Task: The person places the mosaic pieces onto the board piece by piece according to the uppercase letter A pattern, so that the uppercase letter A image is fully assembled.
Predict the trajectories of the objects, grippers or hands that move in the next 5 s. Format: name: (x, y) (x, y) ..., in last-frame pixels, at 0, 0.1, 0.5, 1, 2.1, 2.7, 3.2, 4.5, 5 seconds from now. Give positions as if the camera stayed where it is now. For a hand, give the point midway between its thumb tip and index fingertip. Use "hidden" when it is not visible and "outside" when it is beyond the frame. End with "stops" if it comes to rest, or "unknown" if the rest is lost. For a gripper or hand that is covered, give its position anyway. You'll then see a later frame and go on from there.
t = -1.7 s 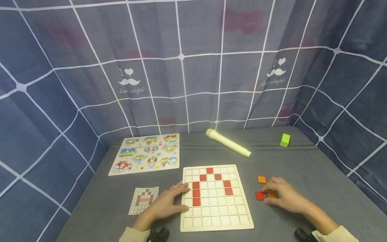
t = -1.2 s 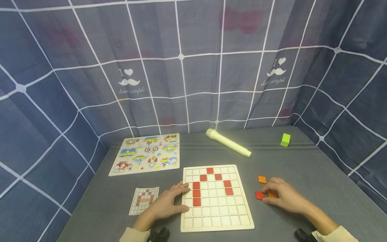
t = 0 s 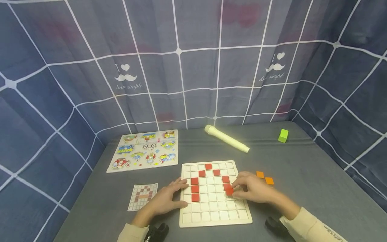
orange square mosaic tile: (260, 175) (260, 175) (260, 175) (260, 175) (260, 175) (260, 175) (260, 174) (246, 174) (219, 181)
right hand: (232, 195) (232, 196) (231, 198) (230, 199) (230, 199) (243, 183) (262, 180) (249, 178) (221, 186)

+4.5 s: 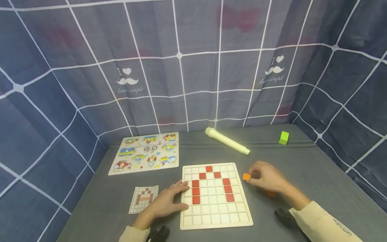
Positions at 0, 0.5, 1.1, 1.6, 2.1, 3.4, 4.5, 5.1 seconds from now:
orange square mosaic tile: (247, 177) (219, 184) (205, 191) stops
right hand: (249, 180) (222, 188) (207, 194) (206, 194) (206, 194) (261, 177) (272, 187) (266, 187)

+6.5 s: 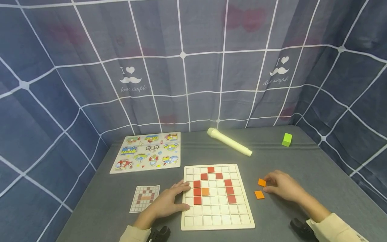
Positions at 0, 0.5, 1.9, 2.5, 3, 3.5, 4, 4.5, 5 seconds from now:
orange square mosaic tile: (262, 182) (260, 185) (243, 179) (216, 191) stops
right hand: (264, 188) (265, 187) (245, 183) (218, 194) (217, 195) (215, 194) stops

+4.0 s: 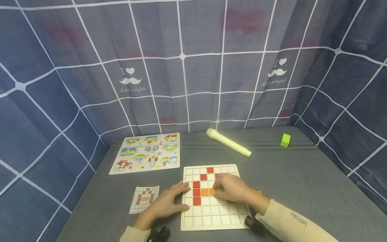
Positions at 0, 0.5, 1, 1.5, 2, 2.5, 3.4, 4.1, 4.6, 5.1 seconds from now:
orange square mosaic tile: (259, 192) (259, 192) (259, 192) (259, 192) (259, 192) (258, 194) (258, 192) (258, 193) (256, 189) (241, 185)
right hand: (213, 195) (213, 195) (213, 195) (220, 186) (252, 189) (256, 197) (258, 197) (260, 197) (259, 194) (242, 189)

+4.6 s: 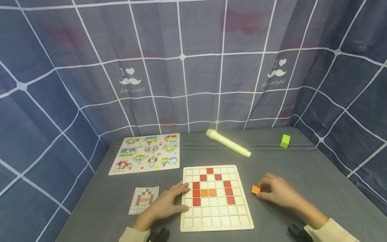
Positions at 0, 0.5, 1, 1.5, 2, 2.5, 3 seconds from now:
orange square mosaic tile: (256, 190) (240, 185) (224, 191) (220, 192) stops
right hand: (259, 195) (242, 189) (226, 194) (223, 196) stops

